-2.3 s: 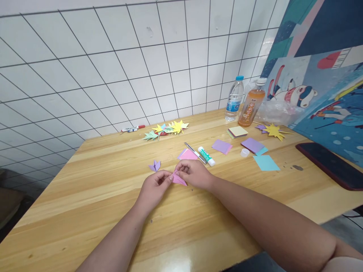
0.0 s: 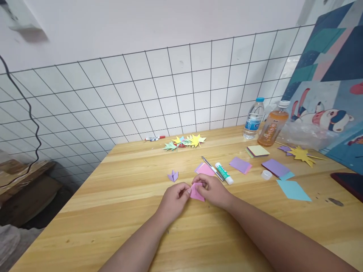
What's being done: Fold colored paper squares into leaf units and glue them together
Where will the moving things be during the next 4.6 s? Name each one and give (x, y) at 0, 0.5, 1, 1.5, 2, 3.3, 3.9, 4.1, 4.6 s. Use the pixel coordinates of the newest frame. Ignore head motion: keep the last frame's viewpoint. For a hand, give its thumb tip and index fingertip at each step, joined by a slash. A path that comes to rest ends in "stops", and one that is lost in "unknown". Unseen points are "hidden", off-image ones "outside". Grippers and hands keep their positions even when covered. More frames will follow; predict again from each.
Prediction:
folded pink paper leaf unit: (196, 193) (191, 189) (189, 189) (189, 185) (191, 186) (183, 186) (181, 188) (182, 188) (185, 190)
left hand: (191, 189)/(191, 197) (192, 191)/(194, 184) (190, 191)/(193, 185) (190, 189)/(191, 179) (187, 189)/(189, 185) (178, 183)/(182, 181) (180, 178)/(179, 180) (181, 177)/(180, 180) (186, 184)/(181, 187)
right hand: (198, 187)/(194, 186) (191, 185)/(191, 186) (188, 188)/(190, 189) (193, 183)/(194, 184) (195, 184)/(195, 183) (191, 183)/(188, 184) (188, 185)/(188, 187) (189, 184)/(188, 186) (189, 184)/(187, 184)

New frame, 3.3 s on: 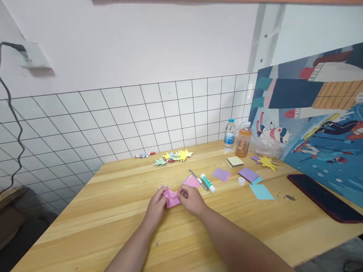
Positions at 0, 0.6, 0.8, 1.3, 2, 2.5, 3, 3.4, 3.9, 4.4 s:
folded pink paper leaf unit: (172, 199) (170, 201) (171, 201) (174, 202) (180, 185) (176, 187) (180, 192) stops
left hand: (168, 196)/(171, 194) (169, 191)/(168, 193) (170, 190)/(169, 193) (175, 196)/(171, 199) (181, 186)/(178, 190) (177, 187)/(178, 191) (180, 189)/(180, 195) (182, 191)/(181, 198) (182, 191)/(181, 197) (179, 189)/(180, 194)
right hand: (179, 195)/(177, 197) (177, 197)/(176, 199) (178, 197)/(177, 198) (178, 196)/(176, 196) (185, 186)/(183, 185) (183, 190)/(179, 189) (183, 189)/(181, 187) (182, 190)/(181, 190) stops

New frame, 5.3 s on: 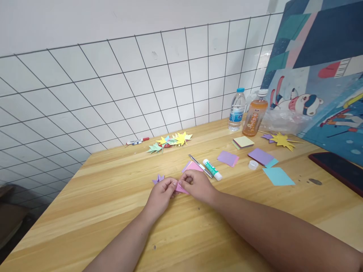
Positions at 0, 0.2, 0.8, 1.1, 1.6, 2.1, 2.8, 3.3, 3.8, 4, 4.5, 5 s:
folded pink paper leaf unit: (180, 187) (181, 188) (182, 187) (179, 183) (182, 184) (182, 185) (182, 185) (182, 184) (182, 184) (182, 185) (174, 176) (178, 177)
left hand: (178, 182)/(178, 190) (178, 182)/(178, 190) (179, 183)/(180, 189) (177, 181)/(179, 186) (180, 184)/(179, 190) (181, 184)/(179, 189) (180, 183)/(179, 190) (181, 185)/(180, 190) (181, 184)/(181, 191) (181, 184)/(181, 190) (172, 177)/(173, 183) (176, 180)/(176, 184)
right hand: (181, 182)/(181, 184) (182, 181)/(182, 184) (181, 181)/(182, 184) (180, 180)/(182, 182) (181, 181)/(179, 177) (182, 183)/(178, 176) (183, 183)/(178, 176) (184, 183)/(178, 176) (184, 183)/(178, 177) (183, 184)/(178, 177) (186, 187)/(173, 179) (179, 184)/(176, 184)

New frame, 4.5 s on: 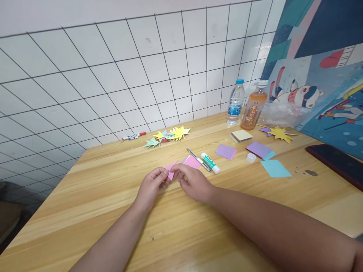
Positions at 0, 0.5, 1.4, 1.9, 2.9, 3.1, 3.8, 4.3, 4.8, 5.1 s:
folded pink paper leaf unit: (171, 170) (175, 171) (175, 170) (175, 170) (176, 170) (177, 171) (178, 173) (174, 170) (174, 170) (177, 173)
left hand: (169, 171)/(170, 177) (174, 173)/(173, 178) (176, 177)/(176, 180) (176, 177)/(176, 180) (176, 177)/(174, 180) (176, 178)/(174, 180) (178, 181)/(178, 182) (174, 176)/(172, 180) (174, 174)/(173, 176) (177, 177)/(176, 179)
right hand: (183, 180)/(170, 173) (176, 178)/(173, 178) (177, 175)/(178, 175) (178, 174)/(180, 174) (176, 176)/(181, 177) (176, 176)/(181, 179) (176, 176)/(181, 178) (177, 176)/(180, 177) (180, 174)/(180, 176) (179, 175)/(178, 172)

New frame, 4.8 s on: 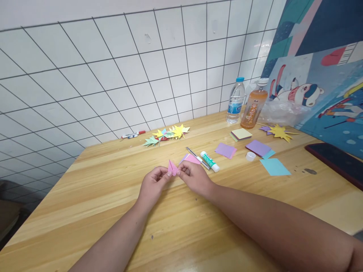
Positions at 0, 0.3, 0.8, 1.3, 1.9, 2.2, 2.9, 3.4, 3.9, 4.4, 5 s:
right hand: (179, 172)/(179, 174) (178, 173)/(177, 171) (177, 176)/(178, 175) (180, 174)/(176, 173) (181, 171)/(179, 167) (181, 172)/(179, 166) (184, 172)/(174, 172) stops

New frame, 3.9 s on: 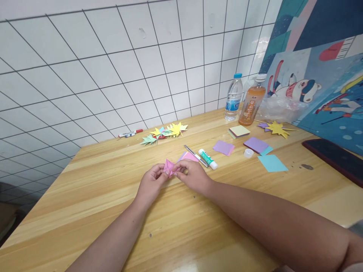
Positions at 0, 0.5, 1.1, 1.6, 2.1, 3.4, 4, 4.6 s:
right hand: (175, 173)/(172, 171) (180, 174)/(172, 171) (176, 172)/(173, 170) (178, 171)/(176, 157) (177, 171)/(174, 162) (177, 171)/(175, 167) (177, 170)/(176, 169) (175, 172)/(176, 171)

